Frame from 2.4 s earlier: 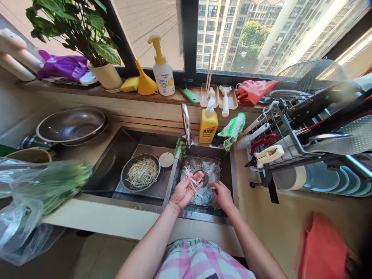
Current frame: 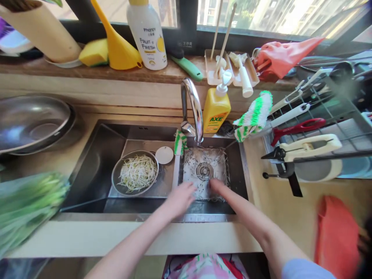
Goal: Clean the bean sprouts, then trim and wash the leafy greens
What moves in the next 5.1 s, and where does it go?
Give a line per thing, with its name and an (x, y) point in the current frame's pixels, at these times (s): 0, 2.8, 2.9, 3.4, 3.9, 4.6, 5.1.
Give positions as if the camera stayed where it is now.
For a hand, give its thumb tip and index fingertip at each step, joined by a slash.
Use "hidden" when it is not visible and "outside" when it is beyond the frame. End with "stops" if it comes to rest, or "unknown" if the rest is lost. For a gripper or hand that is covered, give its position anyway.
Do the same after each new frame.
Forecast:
small bunch of bean sprouts: hidden (191, 190) (193, 189) (197, 187) (201, 187) (209, 188) (211, 192)
left hand: (193, 197)/(193, 190) (196, 186)/(195, 191) (197, 185)/(196, 189) (201, 184)/(201, 187) (204, 181)/(204, 184) (213, 186)/(214, 184) (218, 194)/(216, 194)
right hand: (214, 184)/(212, 184) (187, 165)/(186, 167) (194, 169)/(194, 170) (209, 163)/(211, 162) (210, 172)/(209, 175) (211, 183)/(205, 182) (214, 186)/(206, 182)

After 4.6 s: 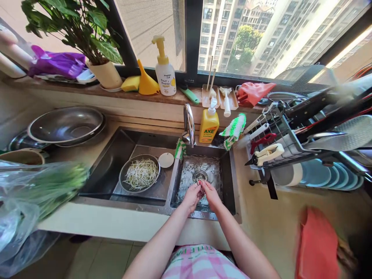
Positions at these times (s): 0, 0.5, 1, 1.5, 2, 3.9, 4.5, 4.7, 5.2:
left hand: (203, 184)/(204, 184) (205, 188)/(204, 190) (204, 185)/(205, 190) (196, 179)/(196, 180) (199, 180)/(197, 181) (196, 177)/(197, 176) (198, 180)/(198, 179) (201, 176)/(202, 172) (201, 181)/(199, 181)
right hand: (202, 182)/(197, 182) (203, 183)/(197, 181) (203, 184)/(200, 184) (207, 188)/(205, 188) (201, 192)/(202, 193) (192, 169)/(192, 169) (205, 173)/(203, 174) (202, 174)/(202, 176) (200, 175)/(200, 175)

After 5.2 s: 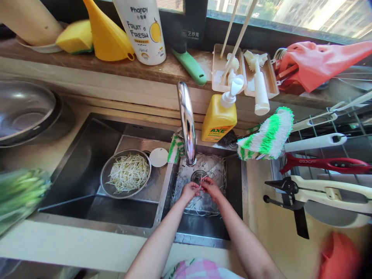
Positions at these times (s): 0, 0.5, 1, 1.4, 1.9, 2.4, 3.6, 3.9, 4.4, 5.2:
small bunch of bean sprouts: (200, 184) (199, 188) (199, 195) (201, 208) (202, 224) (204, 216) (205, 214) (204, 212) (167, 195) hidden
left hand: (201, 188)/(199, 188) (192, 189)/(190, 188) (199, 198)/(200, 191) (192, 203)/(196, 201) (206, 224)/(208, 217) (204, 215)/(203, 210) (206, 216)/(205, 215) (203, 215)/(203, 215) (173, 197)/(174, 198) (142, 196)/(143, 189)
right hand: (201, 183)/(201, 181) (201, 177)/(204, 180) (200, 197)/(200, 195) (214, 210)/(208, 205) (203, 226)/(206, 222) (211, 224)/(210, 223) (210, 215)/(210, 214) (210, 214)/(211, 216) (209, 196)/(210, 193) (194, 205)/(191, 198)

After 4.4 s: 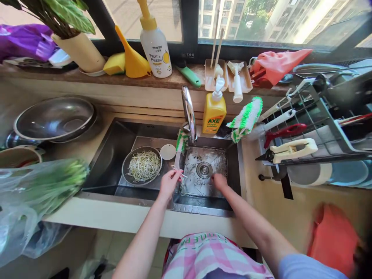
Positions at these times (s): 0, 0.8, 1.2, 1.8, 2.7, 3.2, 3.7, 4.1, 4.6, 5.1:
small bunch of bean sprouts: hidden hidden hidden (207, 181) (204, 183) (208, 182) (199, 179) (201, 178) (199, 176) (203, 176)
left hand: (182, 171)/(183, 174) (158, 174)/(157, 172) (181, 181)/(182, 178) (208, 186)/(207, 180) (207, 185)/(203, 178) (212, 189)/(207, 180) (202, 179)/(198, 175) (204, 180)/(199, 176) (199, 175)/(196, 173) (204, 175)/(200, 174)
right hand: (212, 180)/(213, 178) (200, 188)/(197, 184) (203, 184)/(205, 185) (207, 187)/(206, 191) (203, 195)/(206, 197) (205, 190)/(210, 194) (213, 183)/(211, 184) (209, 188)/(210, 189) (203, 186)/(202, 183) (202, 184)/(201, 182)

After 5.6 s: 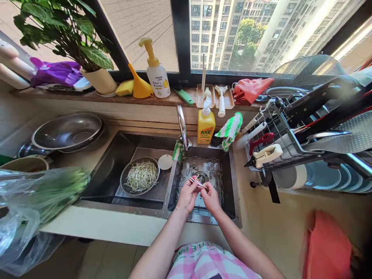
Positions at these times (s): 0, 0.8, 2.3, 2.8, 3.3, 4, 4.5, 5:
small bunch of bean sprouts: (197, 183) (199, 191) hidden hidden hidden hidden hidden hidden
left hand: (198, 182)/(195, 178) (201, 193)/(203, 195) (167, 177)/(170, 174) (189, 198)/(191, 197) (192, 193)/(194, 196) (200, 188)/(201, 189) (199, 186)/(197, 189) (195, 180)/(195, 182)
right hand: (202, 187)/(202, 189) (203, 188)/(201, 190) (202, 178)/(201, 179) (204, 184)/(201, 182) (208, 184)/(208, 187) (201, 192)/(200, 191) (200, 181)/(197, 182) (195, 192)/(195, 187)

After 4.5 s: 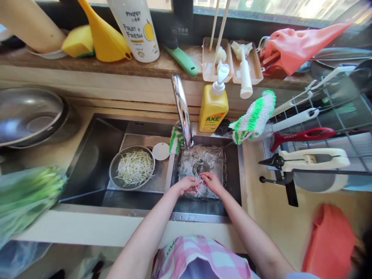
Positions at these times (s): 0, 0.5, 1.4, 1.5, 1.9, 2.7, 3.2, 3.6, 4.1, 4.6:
small bunch of bean sprouts: (198, 183) (196, 188) (201, 197) (200, 198) (200, 198) (206, 195) (207, 191) (208, 196) stops
left hand: (202, 183)/(200, 185) (198, 180)/(198, 182) (202, 187)/(201, 188) (203, 187)/(202, 188) (202, 186)/(201, 188) (205, 187)/(208, 188) (200, 184)/(204, 188) (205, 187)/(209, 192) stops
right hand: (202, 176)/(199, 175) (198, 194)/(198, 187) (209, 196)/(206, 196) (206, 200)/(203, 199) (205, 200)/(202, 199) (213, 200)/(211, 197) (220, 196)/(219, 196) (214, 200)/(212, 198) (217, 202)/(215, 206) (219, 203)/(217, 206)

